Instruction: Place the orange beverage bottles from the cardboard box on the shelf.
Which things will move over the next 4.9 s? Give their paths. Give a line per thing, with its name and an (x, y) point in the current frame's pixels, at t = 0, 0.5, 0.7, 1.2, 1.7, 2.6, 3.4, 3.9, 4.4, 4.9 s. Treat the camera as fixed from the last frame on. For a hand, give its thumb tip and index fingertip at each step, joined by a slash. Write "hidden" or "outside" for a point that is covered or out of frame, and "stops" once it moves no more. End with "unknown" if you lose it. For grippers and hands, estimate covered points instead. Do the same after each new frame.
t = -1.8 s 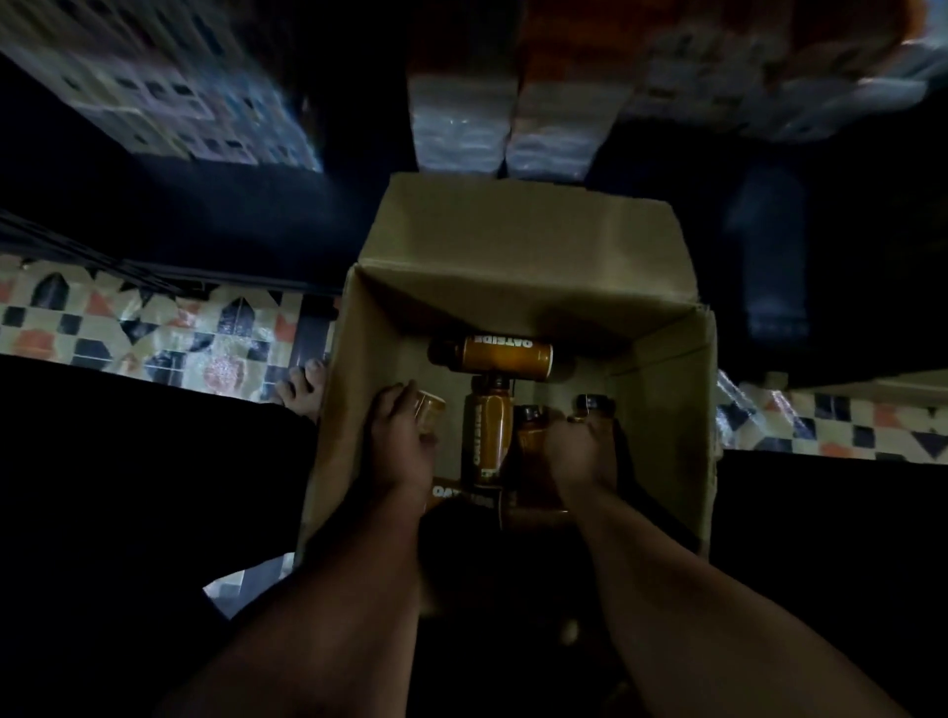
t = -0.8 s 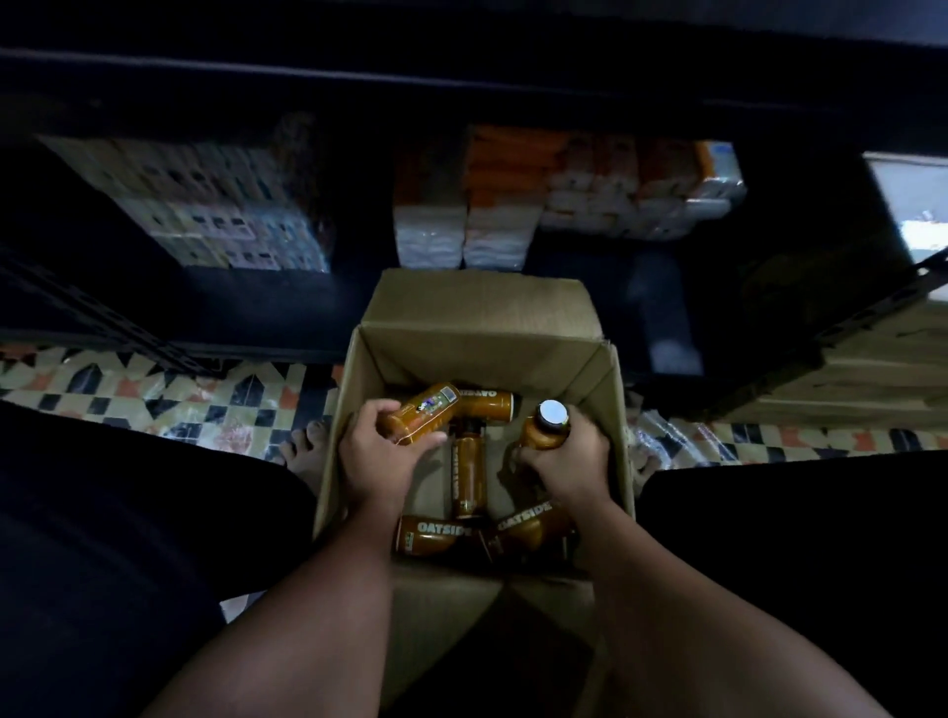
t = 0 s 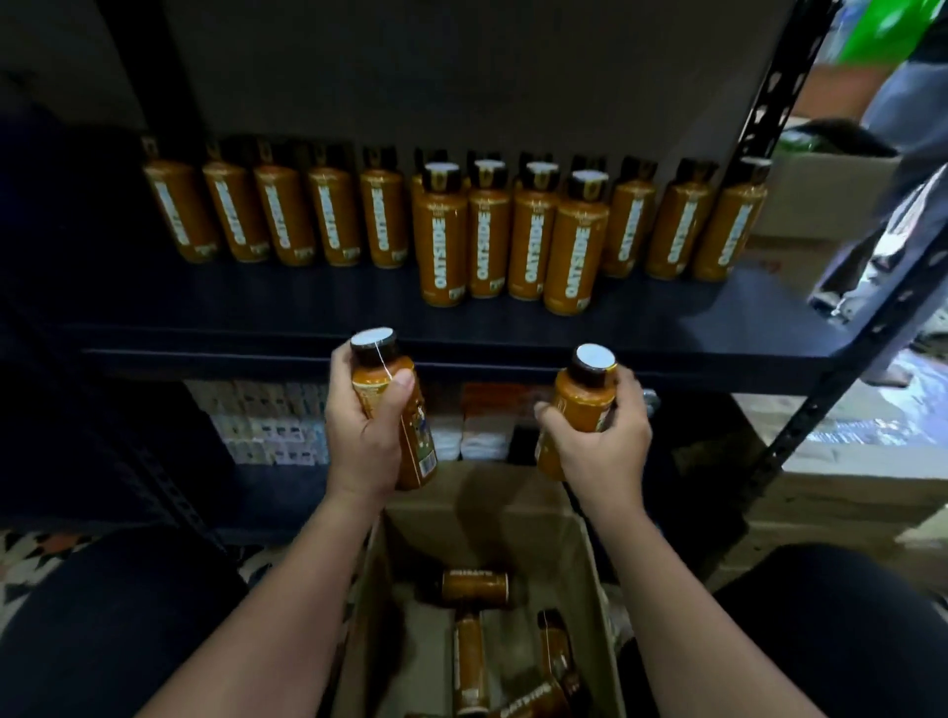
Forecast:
orange Oatside bottle: (394, 410) (387, 279) (385, 275) (383, 279) (391, 279) (391, 275) (390, 272) (391, 266) (393, 256) (394, 257)
orange Oatside bottle: (576, 412) (590, 284) (573, 291) (569, 288) (565, 289) (555, 286) (532, 282) (515, 273) (505, 265) (504, 263)
left hand: (405, 369)/(386, 340) (412, 214)/(380, 189) (411, 215)/(384, 190) (404, 286)/(365, 209) (415, 286)/(375, 213) (412, 285)/(371, 206) (419, 282)/(373, 204) (426, 272)/(366, 201) (424, 261)/(371, 196) (422, 261)/(370, 197)
right hand: (537, 404)/(592, 362) (546, 255)/(600, 196) (535, 263)/(582, 209) (518, 292)/(575, 237) (515, 301)/(570, 246) (525, 296)/(565, 246) (496, 300)/(554, 235) (481, 295)/(535, 226) (477, 285)/(532, 217) (474, 286)/(534, 219)

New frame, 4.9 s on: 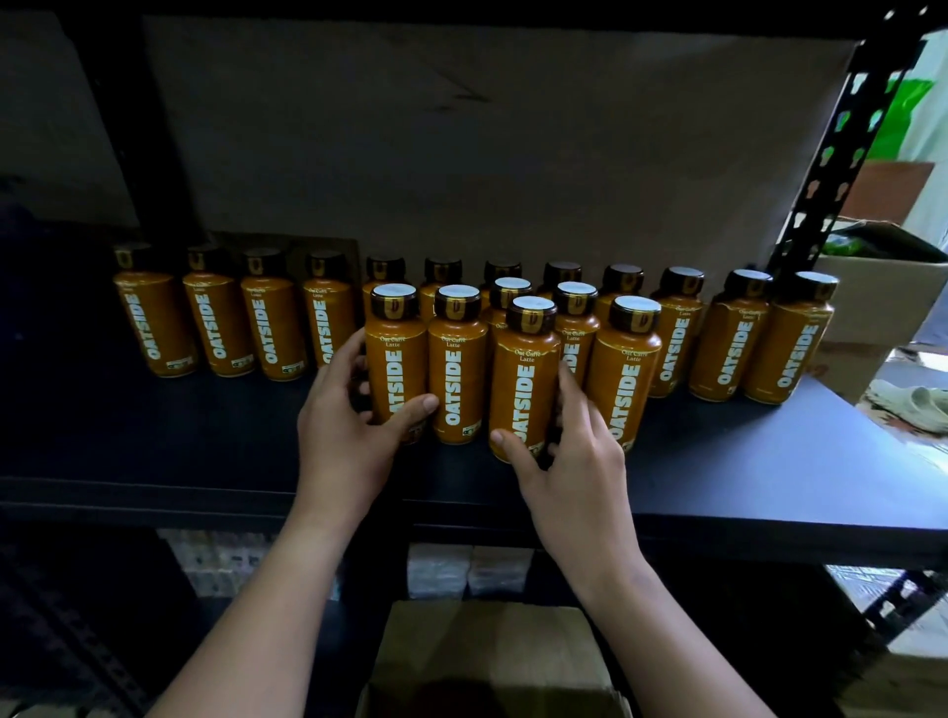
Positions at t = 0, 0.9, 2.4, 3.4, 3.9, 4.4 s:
orange Oatside bottle: hidden hidden outside outside (556, 704) (855, 548)
orange Oatside bottle: hidden hidden outside outside (486, 711) (724, 475)
left hand: (432, 399)/(372, 323) (401, 440)/(331, 370) outside outside outside/(479, 672) (780, 509)/(717, 410)
right hand: (497, 435)/(570, 354) (515, 501)/(574, 424) outside outside outside/(548, 685) (812, 553)/(831, 475)

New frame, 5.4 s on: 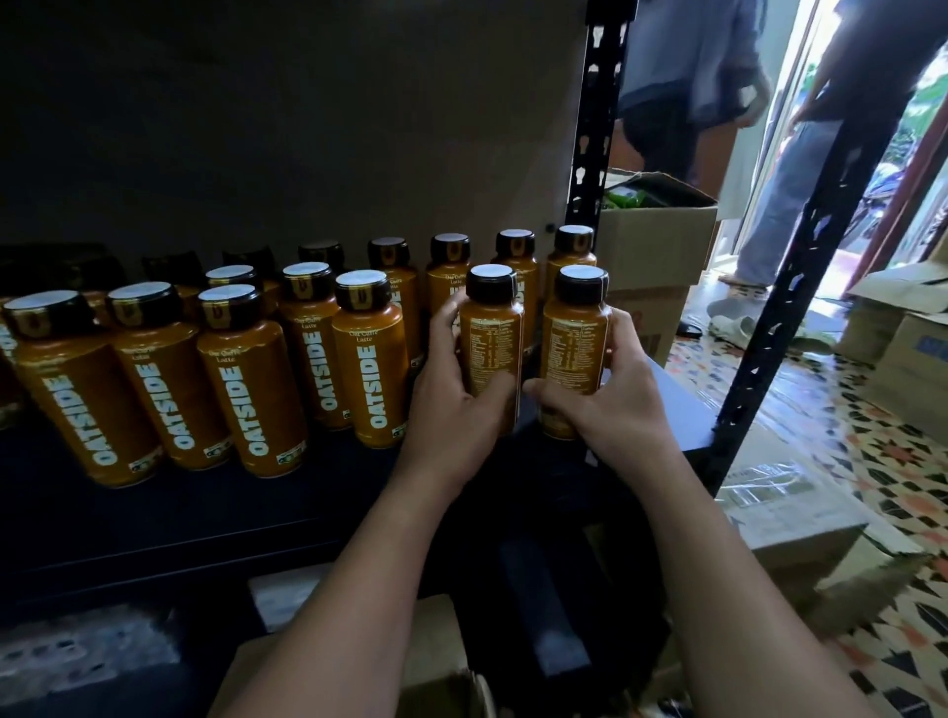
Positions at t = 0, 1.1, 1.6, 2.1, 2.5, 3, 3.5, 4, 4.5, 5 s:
orange Oatside bottle: (572, 352) (571, 352) (562, 350) (559, 348) (559, 347) (539, 349) (529, 348) stops
orange Oatside bottle: (490, 348) (500, 355) (486, 351) (484, 346) (484, 345) (476, 341) (465, 346) stops
left hand: (510, 369)/(467, 288) (534, 399)/(457, 314) (518, 401)/(444, 322) (514, 401)/(446, 331) (510, 401)/(443, 334) (501, 398)/(443, 347) (429, 498)/(419, 467) (380, 655)/(377, 586) outside outside
right hand: (526, 380)/(574, 315) (532, 400)/(579, 313) (538, 397)/(590, 299) (535, 391)/(586, 301) (536, 396)/(585, 301) (526, 395)/(564, 315) (514, 398)/(548, 311) (430, 549)/(476, 502) outside outside

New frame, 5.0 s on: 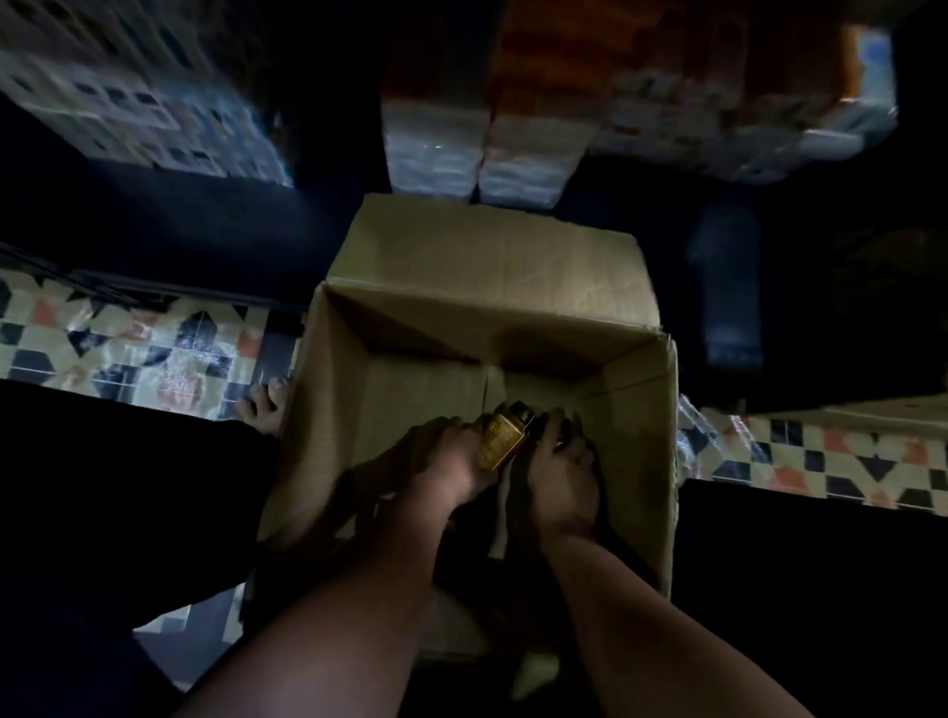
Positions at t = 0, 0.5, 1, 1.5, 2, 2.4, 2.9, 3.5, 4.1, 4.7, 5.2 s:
orange Oatside bottle: (496, 446) (463, 440) hidden hidden hidden hidden hidden hidden hidden hidden hidden
orange Oatside bottle: (558, 463) (531, 465) hidden hidden hidden hidden hidden hidden hidden hidden hidden
left hand: (493, 470)/(481, 428) (484, 466)/(461, 403) (449, 372)/outside unknown
right hand: (546, 466)/(559, 426) (497, 468)/(532, 403) (437, 408)/(597, 93) unknown

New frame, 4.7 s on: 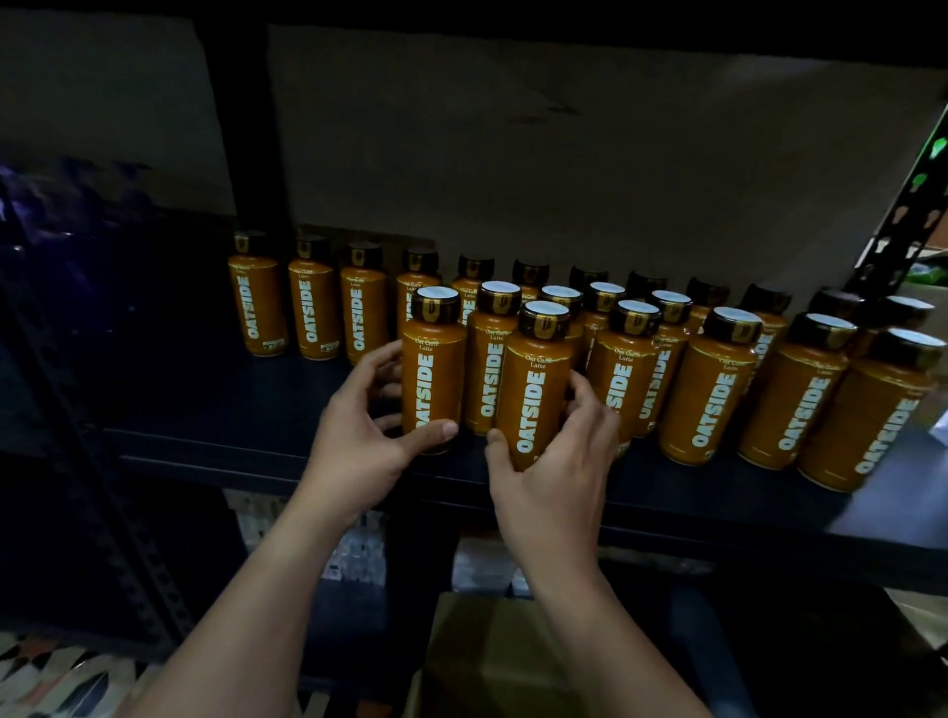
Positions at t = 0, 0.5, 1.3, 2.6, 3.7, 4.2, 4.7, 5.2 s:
orange Oatside bottle: hidden hidden outside outside (400, 545) (237, 356) (287, 346) (290, 340)
left hand: (457, 429)/(410, 339) (453, 422)/(407, 342) (461, 715)/(450, 651) outside/(417, 678) (347, 452)/(350, 444) (296, 469)/(308, 397) (280, 466)/(284, 395) (282, 466)/(283, 393)
right hand: (489, 433)/(571, 371) (485, 427)/(565, 367) outside/(499, 671) outside (395, 532)/(447, 448) (277, 383)/(331, 310) (309, 394)/(352, 318) (288, 401)/(352, 316)

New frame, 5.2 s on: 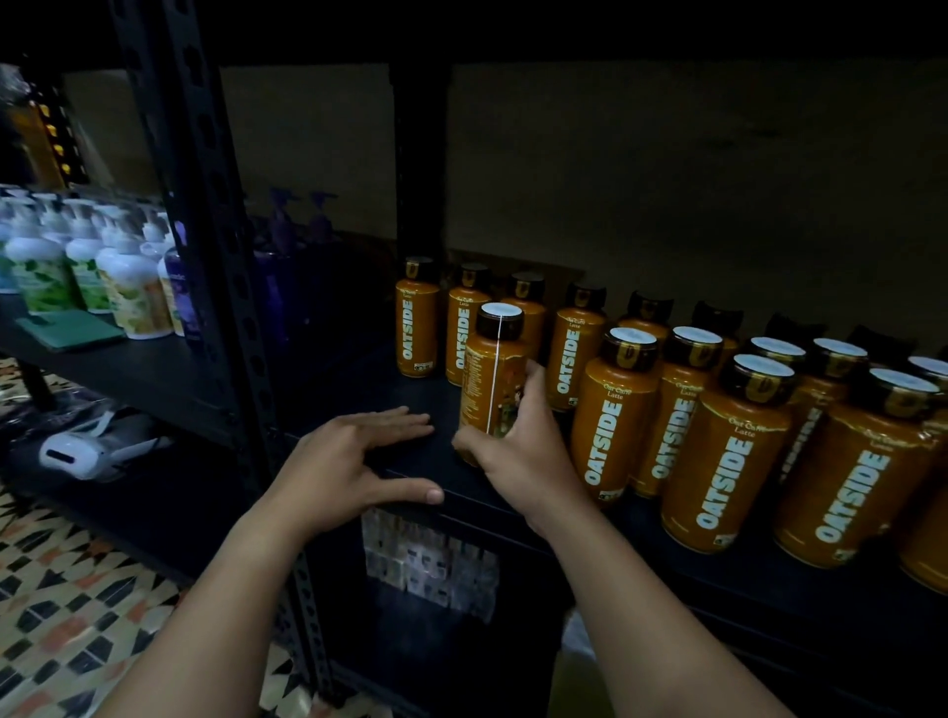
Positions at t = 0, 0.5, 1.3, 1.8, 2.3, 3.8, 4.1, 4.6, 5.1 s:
orange Oatside bottle: (613, 417) (613, 417) (613, 417) (613, 417) (613, 417) (499, 388) (454, 363) (437, 356) (436, 355)
orange Oatside bottle: (492, 385) (491, 386) (489, 383) (493, 384) (494, 383) (412, 363) (375, 335) (375, 323) (375, 324)
left hand: (443, 502)/(440, 421) (444, 501)/(440, 422) (445, 501)/(439, 421) (446, 501)/(439, 421) (444, 499)/(437, 419) (451, 419)/(399, 336) (412, 388)/(364, 312) (401, 375)/(353, 307) (398, 375)/(348, 312)
right hand: (447, 432)/(514, 349) (455, 434)/(510, 349) (437, 435)/(514, 351) (444, 432)/(510, 358) (432, 427)/(511, 360) (467, 399)/(524, 295) (418, 378)/(490, 288) (401, 395)/(452, 348) (406, 399)/(449, 350)

